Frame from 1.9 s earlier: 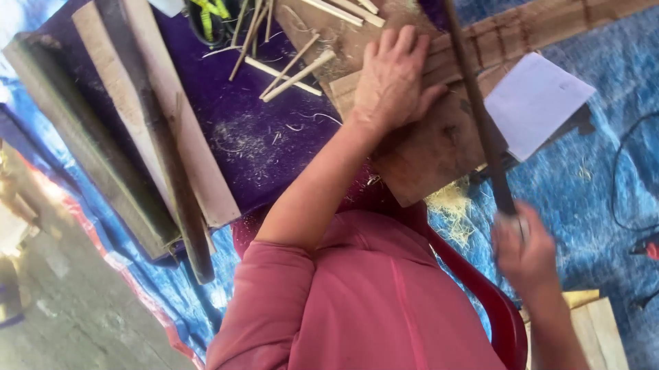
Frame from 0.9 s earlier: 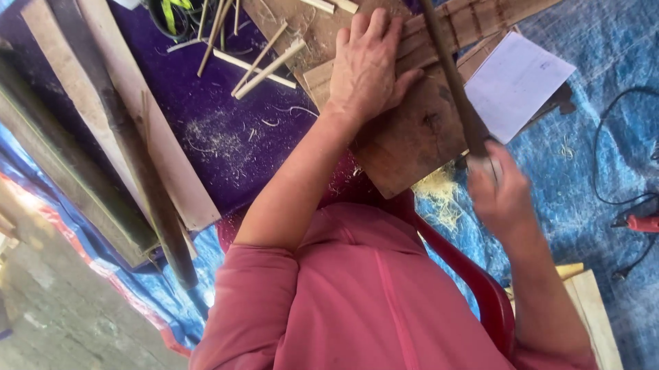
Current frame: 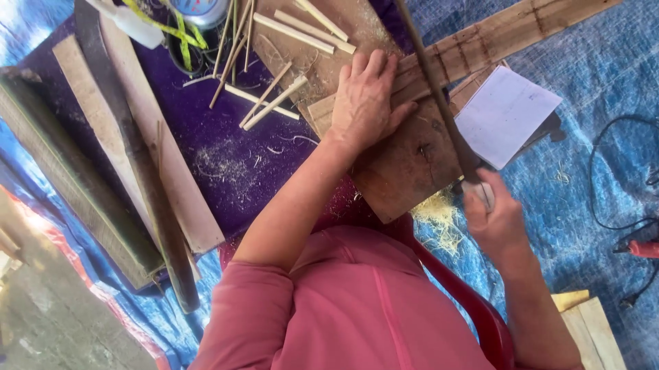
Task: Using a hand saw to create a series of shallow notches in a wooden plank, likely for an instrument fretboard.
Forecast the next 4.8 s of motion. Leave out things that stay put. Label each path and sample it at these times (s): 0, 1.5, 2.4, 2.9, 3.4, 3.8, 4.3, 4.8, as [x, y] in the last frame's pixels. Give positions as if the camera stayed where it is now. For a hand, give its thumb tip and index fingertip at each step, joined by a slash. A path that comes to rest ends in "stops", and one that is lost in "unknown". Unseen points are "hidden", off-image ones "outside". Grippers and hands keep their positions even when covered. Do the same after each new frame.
hand saw: [438, 95] [441, 108] [459, 117] [456, 130] [454, 127] [455, 111] [451, 102] [496, 86]
notched wooden plank: [461, 53] [448, 60] [438, 64] [436, 70] [435, 68] [426, 73] [425, 76] [437, 75]
right hand: [468, 191]/[478, 173] [477, 233]/[478, 211] [498, 241]/[495, 228] [485, 251]/[480, 240] [486, 253]/[480, 238] [486, 213]/[483, 199] [479, 193]/[482, 176] [520, 183]/[507, 184]

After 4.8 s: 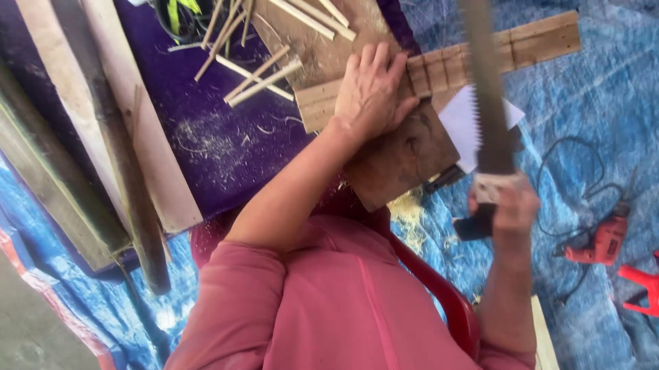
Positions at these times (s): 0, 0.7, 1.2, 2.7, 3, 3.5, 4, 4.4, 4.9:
hand saw: [488, 87] [576, 159] [473, 109] [429, 83] [434, 119] [439, 116] [436, 105] [431, 94] [424, 80]
notched wooden plank: [438, 70] [452, 59] [423, 62] [417, 68] [409, 71] stops
left hand: [418, 98]/[398, 59] [366, 84]/[397, 57] [394, 103]/[375, 53] [400, 65]/[393, 59] [395, 65]/[389, 59] [388, 61]/[388, 59] [395, 65]/[387, 58] [395, 65]/[388, 56] [389, 62]/[388, 57]
right hand: [502, 178]/[489, 179] [549, 222]/[524, 194] [482, 228]/[482, 204] [453, 176]/[458, 161] [461, 227]/[464, 217] [464, 230]/[460, 217] [461, 212]/[460, 197] [455, 193]/[450, 180] [444, 178]/[451, 159]

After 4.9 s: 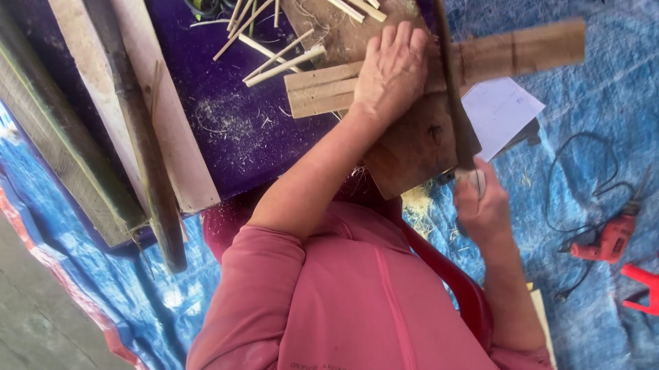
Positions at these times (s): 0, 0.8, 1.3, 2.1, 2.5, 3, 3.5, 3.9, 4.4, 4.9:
hand saw: [451, 77] [458, 105] [464, 100] [456, 97] [451, 76] [602, 126] [552, 93] [546, 93] [483, 89] [448, 90]
notched wooden plank: [438, 68] [434, 48] [430, 45] [434, 41] [442, 41] [442, 55] [456, 53] [455, 54] [456, 55] [478, 49]
left hand: [416, 57]/[415, 51] [434, 79]/[418, 28] [434, 76]/[417, 21] [430, 70]/[419, 21] [432, 70]/[419, 30] [418, 88]/[428, 31] [386, 107]/[383, 52] [383, 107]/[379, 52] [377, 111]/[373, 52] [395, 105]/[387, 50]
right hand: [465, 177]/[472, 158] [478, 209]/[473, 199] [482, 202]/[475, 197] [475, 201]/[480, 180] [471, 172]/[475, 155] [546, 236]/[517, 210] [526, 213]/[477, 207] [516, 205]/[484, 191] [487, 208]/[473, 197] [472, 213]/[470, 195]

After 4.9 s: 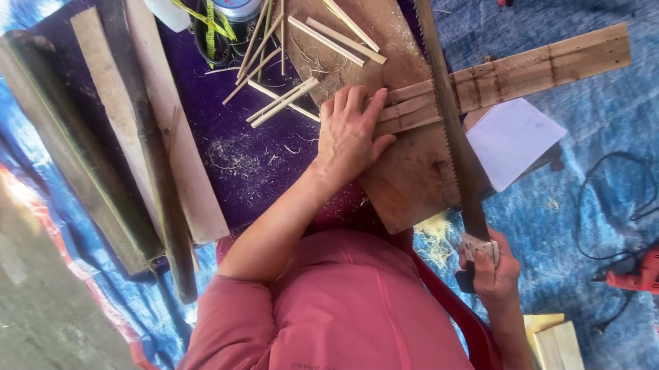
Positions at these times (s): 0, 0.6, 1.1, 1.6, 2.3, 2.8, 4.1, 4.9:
hand saw: [451, 121] [456, 127] [453, 122] [454, 125] [457, 155] [595, 163] [513, 135] [453, 130]
notched wooden plank: [476, 86] [472, 83] [471, 80] [478, 76] [469, 76] [473, 65] [470, 80] [503, 70]
left hand: [395, 139]/[383, 89] [415, 124]/[400, 79] [415, 124]/[400, 79] [412, 124]/[399, 76] [408, 119]/[394, 73] [391, 123]/[387, 76] [399, 132]/[386, 91] [431, 128]/[411, 76]
right hand: [477, 248]/[477, 227] [479, 247]/[476, 238] [480, 244]/[487, 220] [475, 241]/[480, 221] [490, 285]/[485, 274] [581, 293]/[541, 263] [507, 261]/[492, 252] [481, 258]/[478, 237]

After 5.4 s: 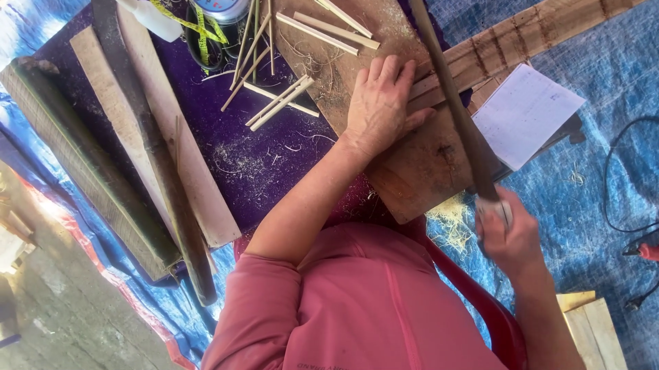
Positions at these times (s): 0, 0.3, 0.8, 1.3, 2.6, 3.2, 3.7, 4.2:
hand saw: [451, 95] [461, 125] [461, 105] [461, 116] [450, 95] [459, 121] [460, 124] [454, 124]
right hand: [490, 215]/[497, 191] [502, 251]/[502, 231] [491, 228]/[496, 207] [498, 241]/[502, 218] [483, 193]/[492, 170] [488, 233]/[494, 210] [494, 236]/[496, 215] [489, 242]/[487, 227]

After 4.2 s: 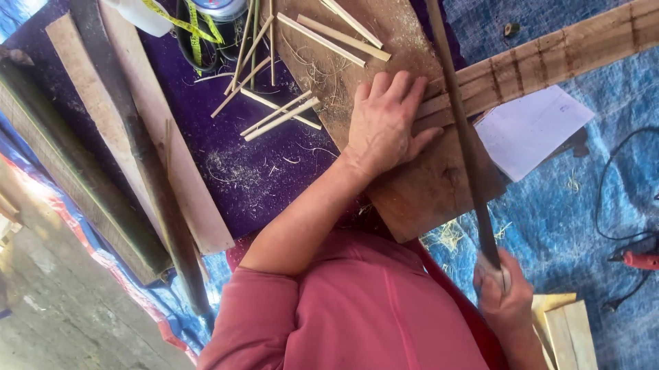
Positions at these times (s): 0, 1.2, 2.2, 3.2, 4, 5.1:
hand saw: [463, 139] [441, 116] [457, 120] [495, 89] [508, 67] [462, 81]
notched wooden plank: [525, 68] [542, 76] [533, 46] [467, 66] [474, 28] [547, 9]
left hand: [439, 129]/[420, 76] [428, 145]/[413, 92] [436, 120]/[415, 68] [392, 127]/[370, 75] [397, 110]/[377, 55] [439, 86]/[413, 33]
right hand: [490, 265]/[488, 248] [479, 241]/[485, 216] [493, 268]/[492, 247] [496, 228]/[477, 225] [515, 202]/[479, 179] [498, 213]/[502, 190]

